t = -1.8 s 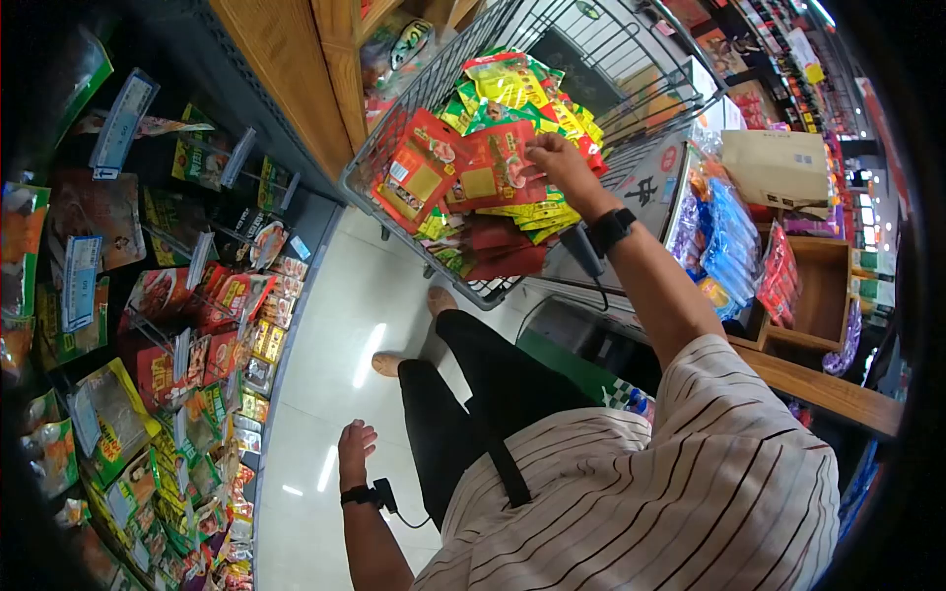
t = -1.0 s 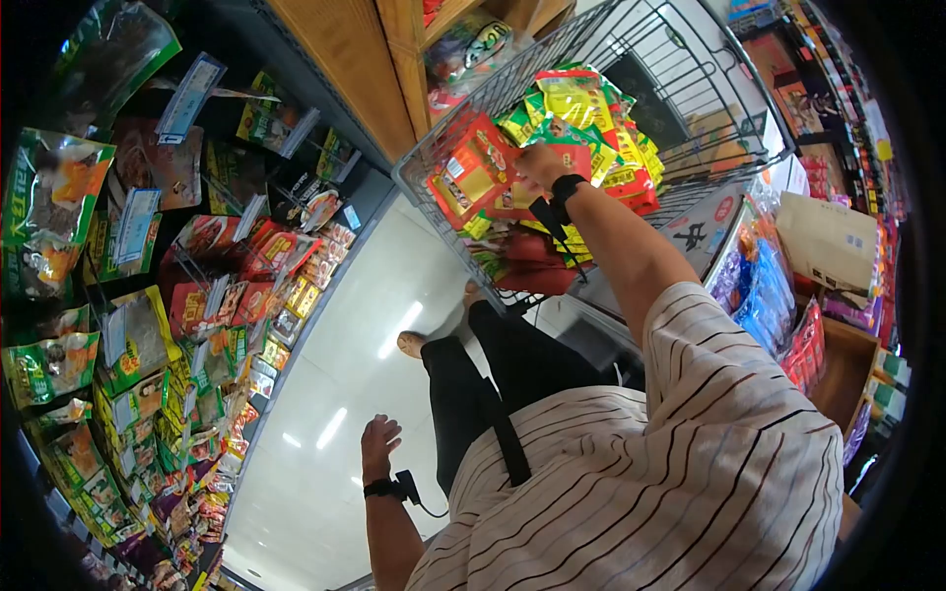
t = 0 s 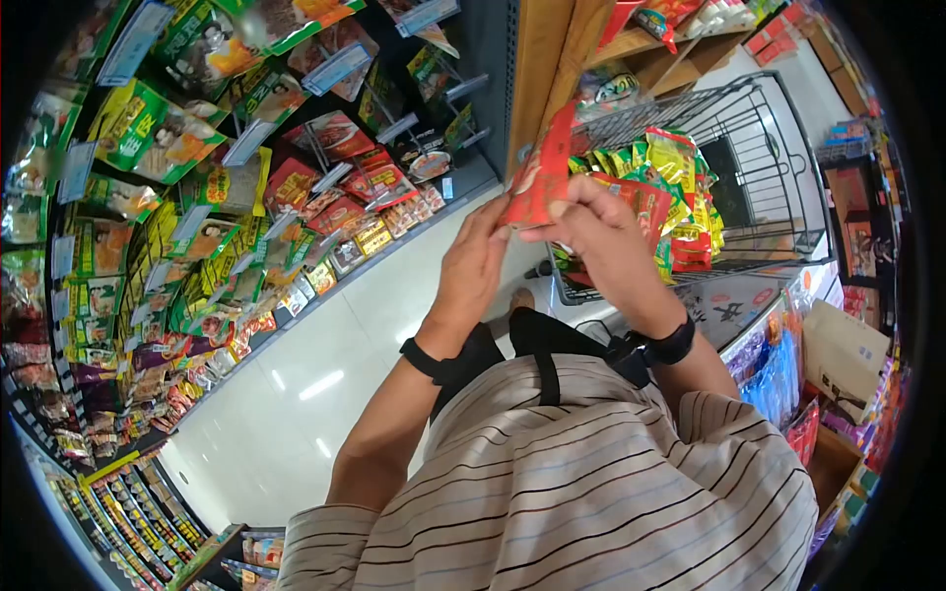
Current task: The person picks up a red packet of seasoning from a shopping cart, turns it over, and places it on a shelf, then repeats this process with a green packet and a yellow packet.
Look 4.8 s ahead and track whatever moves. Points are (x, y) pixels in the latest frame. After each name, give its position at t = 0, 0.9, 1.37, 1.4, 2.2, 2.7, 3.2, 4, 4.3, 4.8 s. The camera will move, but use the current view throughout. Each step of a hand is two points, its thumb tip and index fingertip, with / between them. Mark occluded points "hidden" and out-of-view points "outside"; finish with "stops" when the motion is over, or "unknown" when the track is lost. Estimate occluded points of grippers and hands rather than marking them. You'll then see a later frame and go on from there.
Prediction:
red seasoning packet: (541, 174) (401, 231) (399, 211) (397, 211) (357, 214) (321, 251) (326, 300) (334, 291) (337, 271) (353, 282)
left hand: (507, 230)/(503, 197) (338, 265)/(364, 234) (319, 289)/(336, 257) (316, 290)/(333, 260) (390, 285)/(355, 250) (367, 287)/(368, 245) (310, 325)/(329, 289) (319, 321)/(343, 287) (329, 317)/(331, 291) (356, 301)/(372, 286)
right hand: (559, 201)/(555, 211) (469, 214)/(445, 212) (474, 199)/(448, 195) (473, 199)/(447, 195) (430, 213)/(407, 210) (400, 299)/(381, 260) (406, 246)/(393, 249) (396, 256)/(398, 266) (394, 269)/(393, 261) (385, 323)/(384, 312)

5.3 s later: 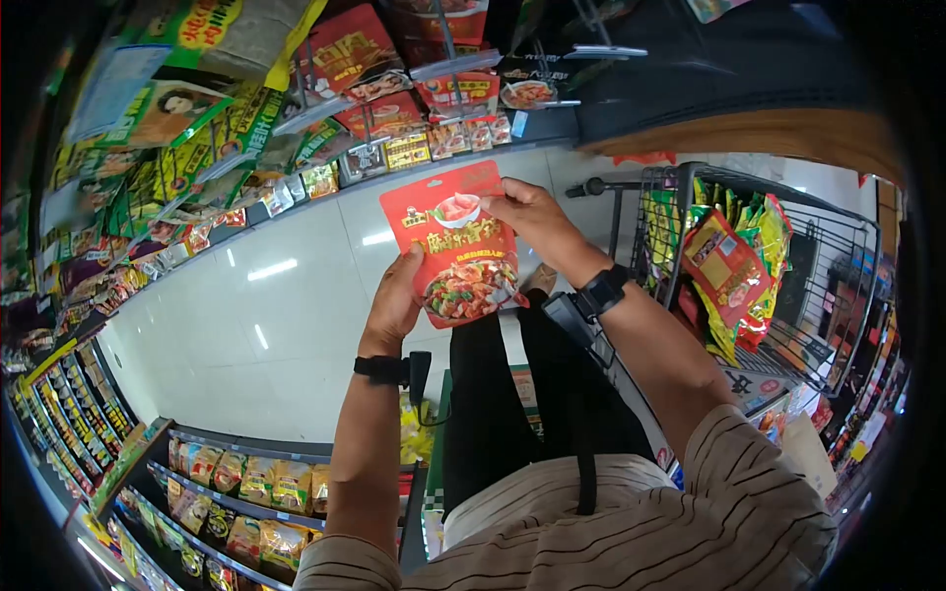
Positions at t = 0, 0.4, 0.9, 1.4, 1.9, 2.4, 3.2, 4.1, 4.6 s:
red seasoning packet: (455, 244) (419, 209) (388, 168) (386, 155) (386, 138) (388, 126) (369, 112) stops
red seasoning packet: (724, 267) (724, 267) (724, 267) (724, 267) (724, 267) (724, 267) (724, 267) (729, 270) (752, 285)
left hand: (417, 246)/(438, 241) (390, 200)/(406, 203) (361, 166)/(372, 169) (360, 152)/(367, 155) (352, 148)/(354, 145) (338, 125)/(357, 122) (396, 324)/(394, 324) (432, 346)/(423, 341) (455, 335)/(446, 327)
right hand: (485, 200)/(478, 200) (437, 172)/(438, 174) (407, 140)/(410, 140) (405, 127)/(412, 128) (403, 120)/(414, 119) (403, 96)/(406, 96) (474, 254)/(470, 262) (755, 301)/(750, 305) (769, 304)/(765, 305)

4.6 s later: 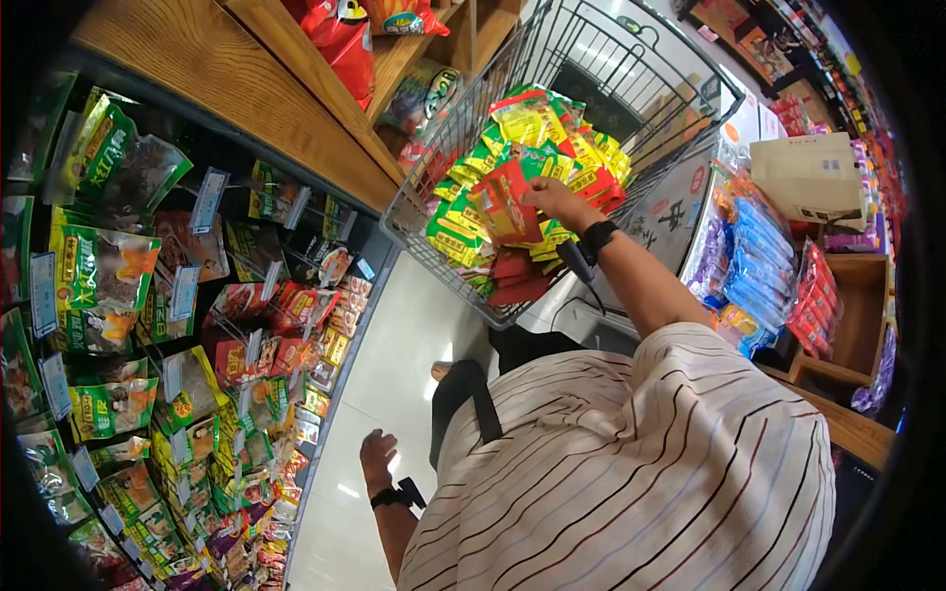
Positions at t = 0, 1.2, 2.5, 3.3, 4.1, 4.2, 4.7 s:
red seasoning packet: (506, 204) (282, 389) (279, 408) (280, 414) (276, 408) (275, 407) (268, 406)
left hand: (377, 433)/(382, 431) (235, 453)/(249, 424) (247, 472)/(256, 448) (251, 487)/(255, 459) (248, 483)/(254, 454) (248, 484)/(253, 454) (262, 487)/(246, 458)
right hand: (521, 198)/(524, 201) (275, 406)/(276, 393) (254, 454)/(260, 446) (268, 453)/(272, 445) (262, 452)/(264, 443) (261, 454)/(264, 444) (255, 460)/(259, 454)

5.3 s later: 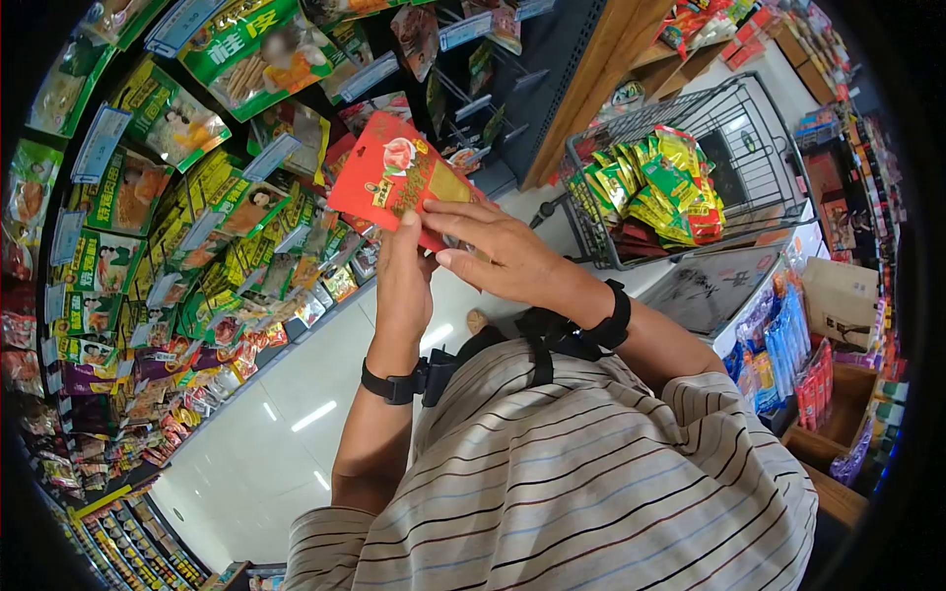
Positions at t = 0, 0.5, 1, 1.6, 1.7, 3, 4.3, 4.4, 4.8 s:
red seasoning packet: (406, 185) (401, 188) (408, 184) (427, 172) (440, 173) (441, 224) (393, 237) (387, 234) (380, 227)
left hand: (404, 212)/(421, 197) (363, 203)/(383, 187) (370, 195)/(389, 179) (391, 181)/(413, 169) (399, 177)/(422, 167) (432, 242)/(440, 240) (376, 243)/(379, 246) (372, 240)/(375, 241) (367, 234)/(368, 232)
right hand: (446, 258)/(428, 217) (615, 286)/(597, 302) (584, 366)/(566, 386) (583, 192)/(571, 196) (547, 157)/(534, 154) (484, 236)/(473, 216) (406, 219)/(408, 222) (402, 216)/(404, 218) (396, 208)/(396, 213)

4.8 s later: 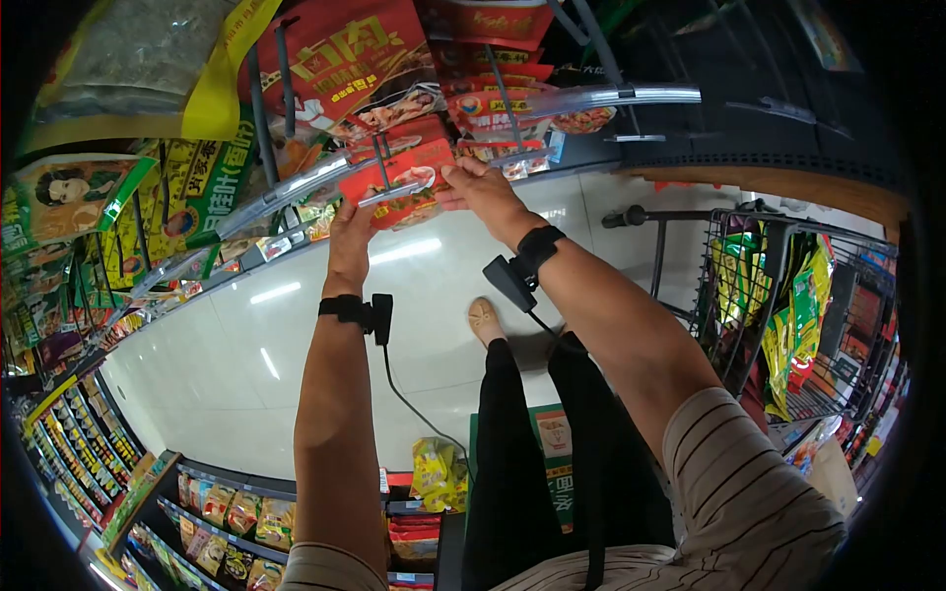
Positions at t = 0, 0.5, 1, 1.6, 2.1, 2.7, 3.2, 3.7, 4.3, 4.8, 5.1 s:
red seasoning packet: (402, 186) (401, 186) (403, 167) (398, 151) (417, 153) stops
left hand: (372, 194)/(376, 187) (371, 198)/(374, 187) (346, 170)/(366, 173) (339, 138)/(380, 129) (368, 230)/(400, 231) (512, 400)/(501, 400) (620, 411)/(593, 401) (722, 421)/(689, 406) (735, 446)/(696, 424) (738, 409)/(700, 394) (734, 410)/(695, 393)
right hand: (445, 165)/(441, 168) (443, 163)/(439, 166) (438, 159)/(445, 151) (421, 114)/(423, 116) (468, 239)/(465, 236) (633, 368)/(619, 373) (750, 411)/(736, 407) (827, 411)/(822, 404) (816, 359)/(806, 353) (814, 355)/(805, 350) (806, 347)/(797, 343)

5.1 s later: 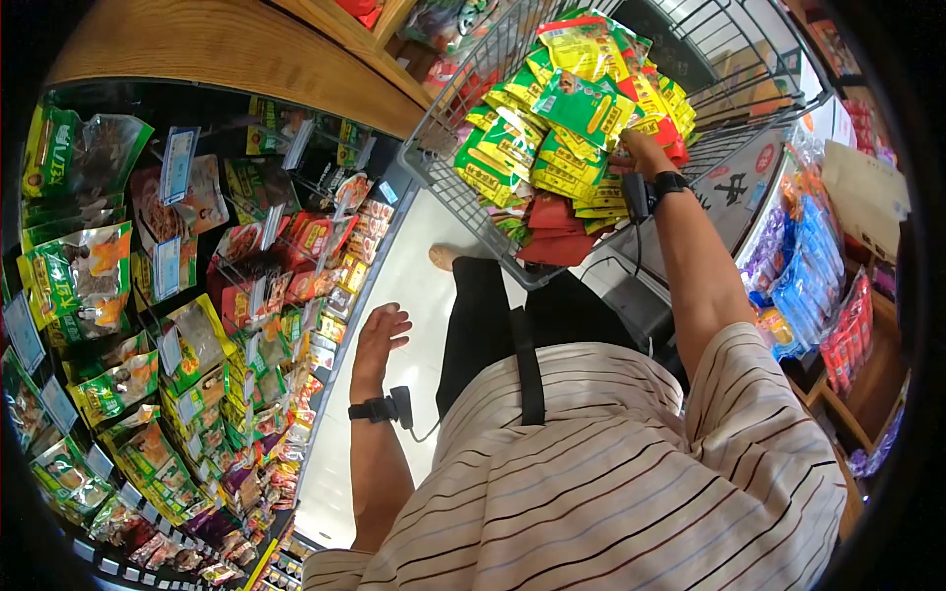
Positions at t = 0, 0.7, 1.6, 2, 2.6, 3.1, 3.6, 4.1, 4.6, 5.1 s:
green and yellow spice packet: (584, 109) (584, 108) (590, 115) (593, 120) (596, 119) (622, 124) (529, 253) (454, 308) (374, 305) (310, 329)
left hand: (392, 308)/(398, 308) (395, 313)/(403, 314) (383, 320)/(393, 314) (388, 332)/(397, 325) (385, 324)/(395, 317) (384, 304)/(395, 294) (422, 299)/(423, 258) (401, 342)/(418, 317) (329, 362)/(335, 330) (327, 384)/(335, 334)
right hand: (615, 128)/(613, 133) (617, 122)/(618, 125) (625, 124)/(622, 121) (632, 121)/(623, 135) (628, 134)/(625, 135) (639, 123)/(638, 122) (574, 233)/(578, 220) (472, 296)/(445, 272) (416, 338)/(402, 327) (388, 424)/(350, 402)

